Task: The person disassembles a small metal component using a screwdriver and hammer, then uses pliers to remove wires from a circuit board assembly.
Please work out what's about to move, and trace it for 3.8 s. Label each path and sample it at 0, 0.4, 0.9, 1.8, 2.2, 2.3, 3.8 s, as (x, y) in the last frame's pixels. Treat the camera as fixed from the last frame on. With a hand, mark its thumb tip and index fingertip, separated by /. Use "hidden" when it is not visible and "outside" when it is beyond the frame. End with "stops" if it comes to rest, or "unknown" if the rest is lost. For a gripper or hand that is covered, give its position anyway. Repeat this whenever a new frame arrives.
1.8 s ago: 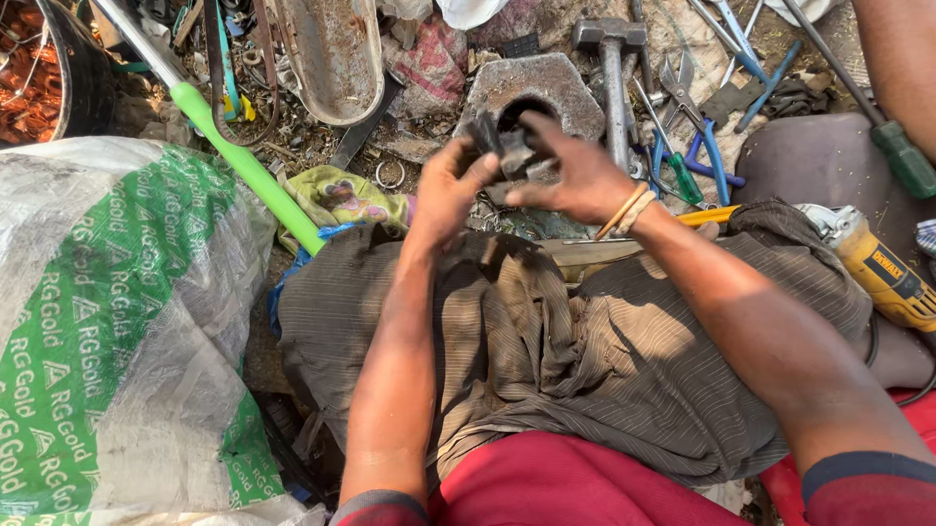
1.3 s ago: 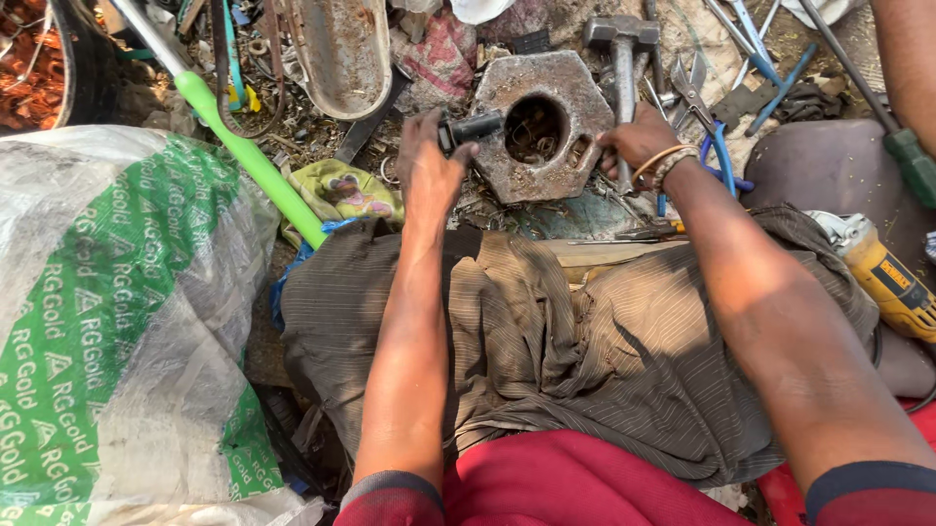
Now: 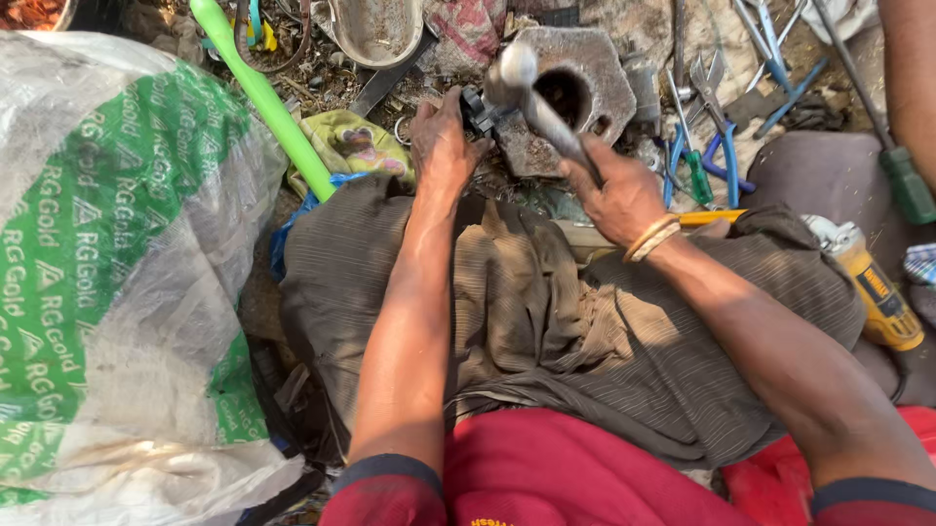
steel hammer: (541, 111) (534, 135) (531, 133) (618, 59) (664, 73) stops
black metal component with lever: (477, 111) (474, 123) (478, 126) (480, 146) (428, 132) (399, 125) (290, 83)
small silver metal bracket: hidden hidden hidden (499, 98) (528, 85) (539, 81) hidden
left hand: (486, 151)/(457, 93) (479, 153)/(457, 96) (481, 156)/(463, 101) (484, 172)/(462, 111) (445, 164)/(404, 93) (427, 153)/(378, 82) (317, 80)/(277, 91)
right hand: (560, 175)/(565, 155) (558, 182)/(570, 167) (554, 179)/(565, 143) (563, 113)/(570, 108) (520, 92)/(496, 76) (529, 101)/(527, 81) (495, 105)/(498, 97)

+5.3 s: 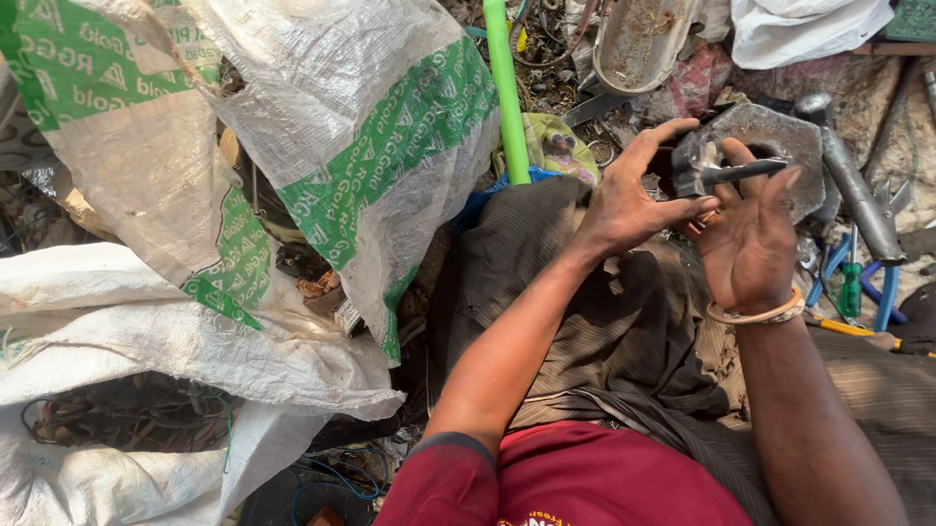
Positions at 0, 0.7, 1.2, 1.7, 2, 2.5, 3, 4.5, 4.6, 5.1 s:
black metal component with lever: (709, 165) (798, 225) (761, 208) (714, 178) (631, 151) (629, 169) (669, 182) hidden hidden hidden
small silver metal bracket: hidden (753, 257) (707, 215) hidden hidden hidden (273, 286) hidden hidden hidden
left hand: (709, 206)/(690, 117) (762, 278)/(791, 198) (697, 214)/(699, 189) (680, 158)/(701, 159) (596, 137)/(641, 142) (599, 147)/(638, 154) (634, 161)/(675, 168) (564, 227)/(541, 182) (560, 223)/(538, 180) (577, 257)/(563, 236)
right hand: (769, 175)/(720, 147) (762, 280)/(825, 217) (725, 253)/(778, 177) (716, 238)/(773, 158) (676, 256)/(673, 253) (670, 234)/(681, 239) (338, 417)/(337, 362) unknown

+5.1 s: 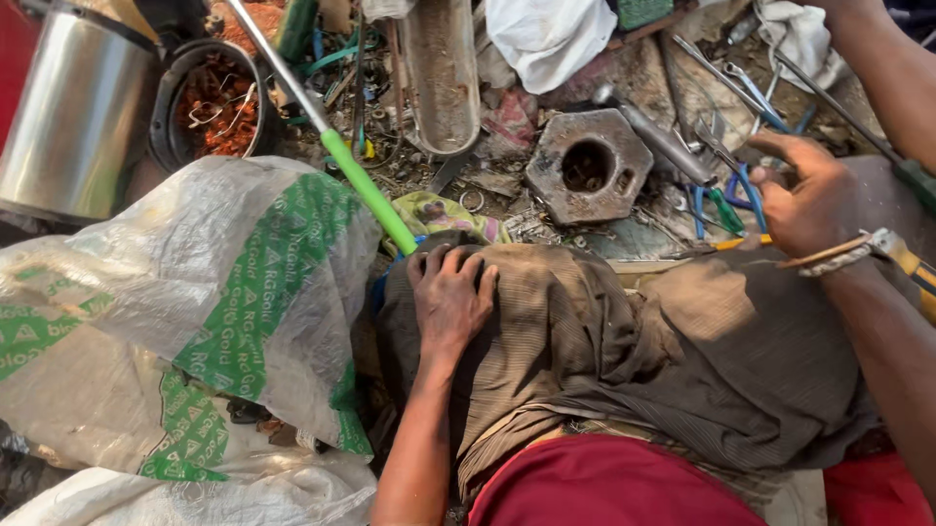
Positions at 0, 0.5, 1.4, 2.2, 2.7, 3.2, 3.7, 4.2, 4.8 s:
brown panel with circuit board and transformer: (646, 15) (656, 17) (670, 20) (550, 160) (553, 171) (560, 185) (559, 177) (558, 171) (578, 158)
left hand: (490, 267)/(473, 255) (519, 230)/(506, 230) (661, 1)/outside (524, 181)/(521, 174) (537, 198)/(540, 185) (554, 198)/(552, 182) (556, 201)/(551, 183) (527, 153)/(512, 143) (544, 154)/(528, 148)
right hand: (747, 168)/(744, 149) (652, 237)/(635, 219) (605, 256)/(603, 251) (788, 39)/(790, 21) (747, 51)/(743, 32) (530, 94)/(522, 98) (561, 251)/(537, 218) (625, 166)/(633, 142) (590, 204)/(572, 169)

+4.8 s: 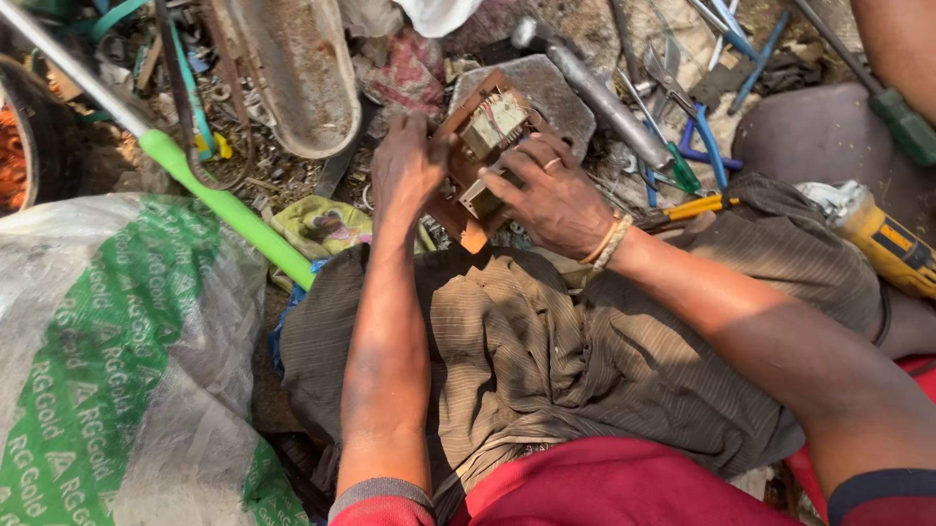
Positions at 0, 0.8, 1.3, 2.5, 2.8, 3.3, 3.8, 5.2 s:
brown panel with circuit board and transformer: (490, 153) (524, 141) (521, 134) (495, 139) (491, 139) (496, 145) stops
blue-handled cutting pliers: (684, 110) (684, 110) (684, 110) (726, 143) (614, 199) (606, 211) (605, 209) (598, 214)
bunch of thin wires: hidden (567, 129) (567, 129) (567, 129) (519, 120) (531, 139) (528, 137) (518, 115)
left hand: (449, 139)/(428, 132) (506, 124)/(476, 149) (525, 163)/(527, 145) (529, 153)/(502, 127) (510, 144)/(496, 137) (506, 128)/(504, 120) (503, 126)/(505, 127) (498, 117)/(501, 126)
right hand: (513, 210)/(485, 175) (658, 120)/(659, 110) (691, 165)/(717, 110) (721, 217)/(649, 145) (622, 237)/(577, 201) (603, 232)/(584, 241) (596, 232)/(593, 246) (596, 232)/(567, 236)

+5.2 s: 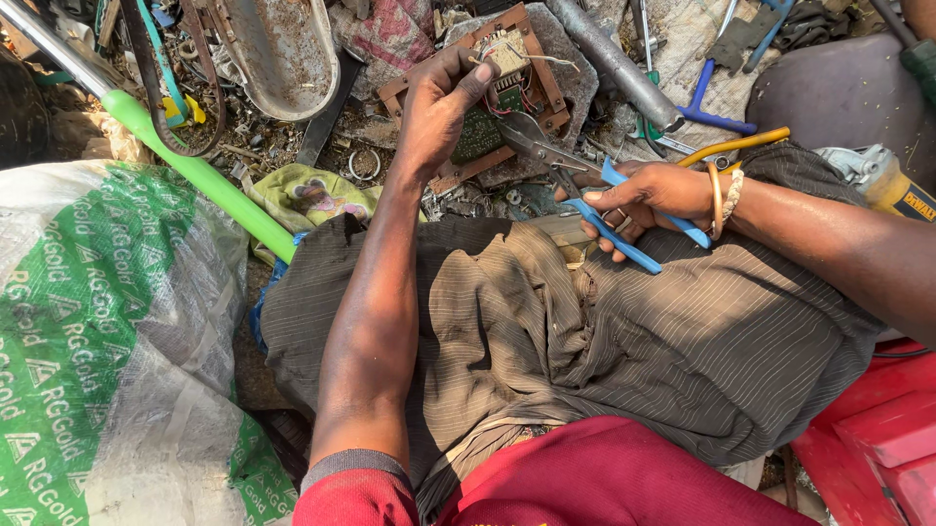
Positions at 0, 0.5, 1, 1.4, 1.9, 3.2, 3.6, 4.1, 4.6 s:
brown panel with circuit board and transformer: (486, 99) (485, 101) (488, 99) (491, 99) (496, 104) (538, 169) (552, 114) (502, 128) (514, 129)
blue-handled cutting pliers: (592, 178) (587, 182) (597, 176) (597, 174) (630, 200) (685, 110) (700, 124) (727, 111) (639, 169)
bunch of thin wires: (505, 61) (504, 54) (501, 44) (505, 44) (417, 41) hidden hidden hidden (471, 36)
left hand: (487, 69)/(491, 80) (483, 67)/(490, 71) (476, 62)/(488, 66) (480, 62)/(493, 69) (445, 50)/(426, 52) (522, 209)/(529, 187) (578, 175)/(541, 136) (513, 126)/(489, 83) (501, 79)/(494, 76)
right hand: (590, 198)/(560, 202) (580, 203)/(564, 202) (595, 195)/(582, 209) (590, 194)/(588, 210) (635, 225)/(598, 168) (675, 121)/(698, 79) (711, 158)/(722, 121) (732, 153)/(748, 104) (676, 204)/(663, 136)

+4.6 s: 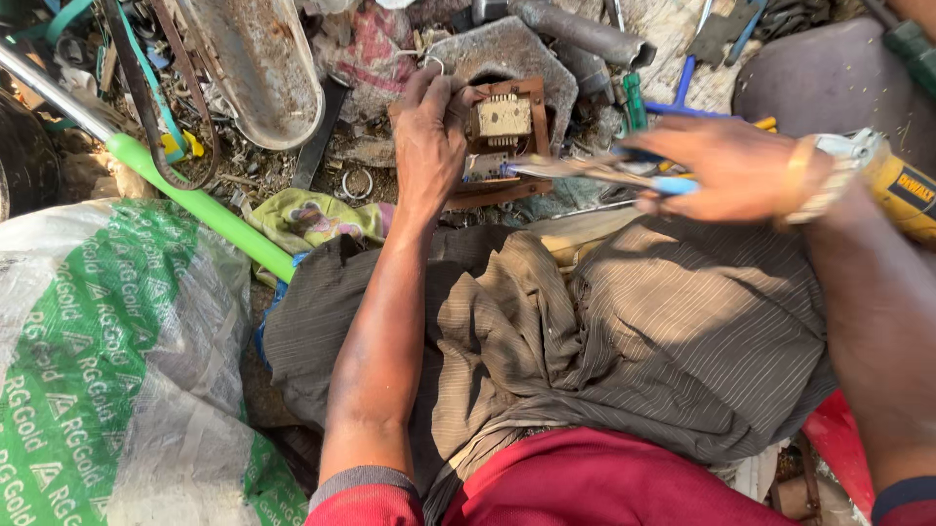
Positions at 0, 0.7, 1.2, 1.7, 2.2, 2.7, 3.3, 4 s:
brown panel with circuit board and transformer: (490, 142) (496, 150) (469, 146) (469, 146) (469, 146) (459, 158) (454, 140) (457, 138)
blue-handled cutting pliers: (614, 172) (591, 106) (594, 97) (662, 59) (689, 65) (816, 52) (640, 130) (590, 138)
bunch of thin wires: (427, 61) (409, 43) (395, 30) hidden hidden hidden hidden hidden
left hand: (471, 96)/(464, 94) (476, 83)/(468, 80) (407, 58)/(415, 56) outside outside (495, 156)/(476, 154) (494, 157)/(488, 148) (493, 167)/(480, 174)
right hand: (652, 204)/(636, 138) (627, 124)/(619, 76) (633, 128)/(633, 81) (669, 110)/(701, 47) (706, 115)/(717, 32) (779, 80)/(813, 40) (680, 178)/(652, 103) (637, 157)/(619, 95)

